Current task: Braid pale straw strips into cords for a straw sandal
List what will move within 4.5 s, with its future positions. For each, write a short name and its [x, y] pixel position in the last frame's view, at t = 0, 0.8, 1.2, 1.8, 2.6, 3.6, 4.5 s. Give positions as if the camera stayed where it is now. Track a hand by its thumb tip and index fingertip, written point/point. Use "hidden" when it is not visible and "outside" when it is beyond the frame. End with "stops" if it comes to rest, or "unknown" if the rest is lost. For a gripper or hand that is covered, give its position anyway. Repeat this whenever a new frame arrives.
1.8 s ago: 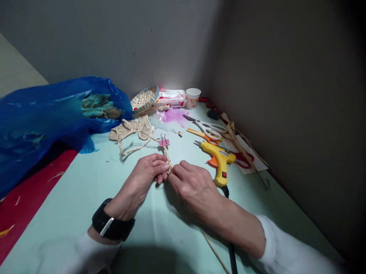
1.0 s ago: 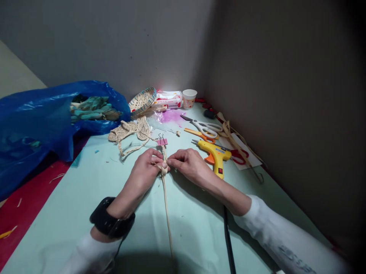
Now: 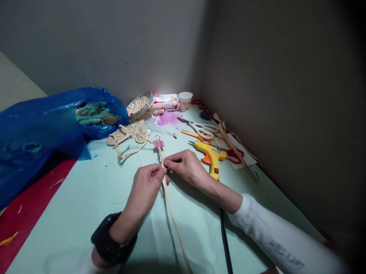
left hand: [168, 168]/[169, 180] [165, 168]/[166, 173] [172, 168]/[170, 171] [168, 165]/[167, 170] [165, 166]/[160, 174] [165, 168]/[163, 172] [163, 169]/[161, 177]
right hand: [168, 164]/[169, 175] [166, 161]/[165, 167] [168, 162]/[163, 171] [169, 163]/[165, 173] [173, 168]/[173, 173] [165, 168]/[165, 166] [169, 166]/[170, 179]

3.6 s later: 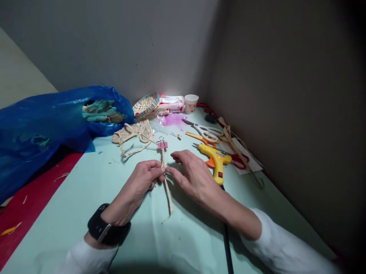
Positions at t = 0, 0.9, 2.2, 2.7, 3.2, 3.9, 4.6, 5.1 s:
right hand: [169, 168]/[169, 166] [173, 167]/[173, 180] [177, 170]/[169, 167] [174, 179]/[172, 179] [170, 184]/[167, 184] [174, 162]/[169, 156] [168, 162]/[165, 164] [171, 169]/[170, 175]

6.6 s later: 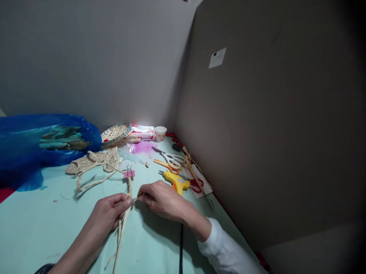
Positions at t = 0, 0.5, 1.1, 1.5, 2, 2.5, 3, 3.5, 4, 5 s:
wide pale straw strip: [193, 171] [179, 182] [150, 207] [148, 219] [144, 228] [145, 226] [138, 230] [137, 233] [141, 228] [139, 231]

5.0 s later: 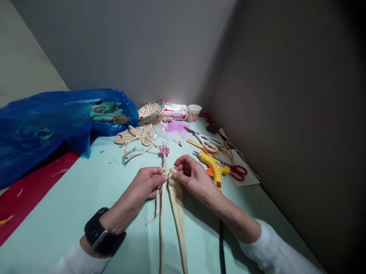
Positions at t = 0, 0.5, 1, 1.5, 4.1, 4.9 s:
wide pale straw strip: [177, 202] [184, 207] [186, 212] [191, 222] [177, 215] [239, 165]
left hand: [172, 175]/[168, 179] [174, 175]/[165, 181] stops
right hand: [174, 175]/[176, 168] [174, 178]/[173, 172] [175, 178]/[174, 172] [173, 179]/[173, 175] [232, 197]/[218, 195] [242, 142]/[244, 137]

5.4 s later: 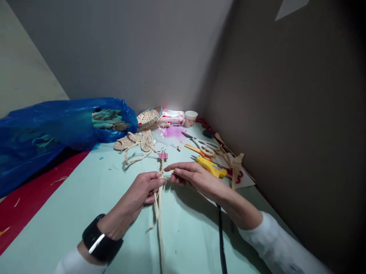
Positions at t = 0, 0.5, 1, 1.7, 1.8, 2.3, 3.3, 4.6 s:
right hand: [173, 169]/[167, 173] [174, 173]/[173, 172] [171, 175]/[170, 175] [169, 178]/[166, 176] [169, 179]/[164, 178] [172, 183]/[174, 191] [177, 180]/[177, 189] [173, 180]/[175, 190]

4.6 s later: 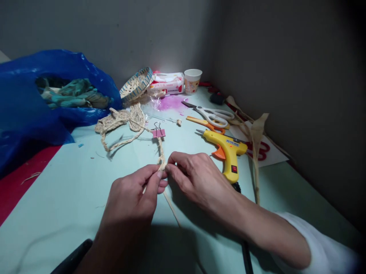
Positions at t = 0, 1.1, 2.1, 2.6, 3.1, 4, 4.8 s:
left hand: [166, 174]/[169, 172] [164, 186]/[168, 176] [143, 176]/[146, 179] [170, 172]/[164, 171] unknown
right hand: [172, 166]/[176, 180] [170, 168]/[167, 179] [170, 164]/[171, 174] [170, 166]/[172, 178] [172, 166]/[174, 176] [174, 169]/[176, 175] [177, 166]/[183, 173]

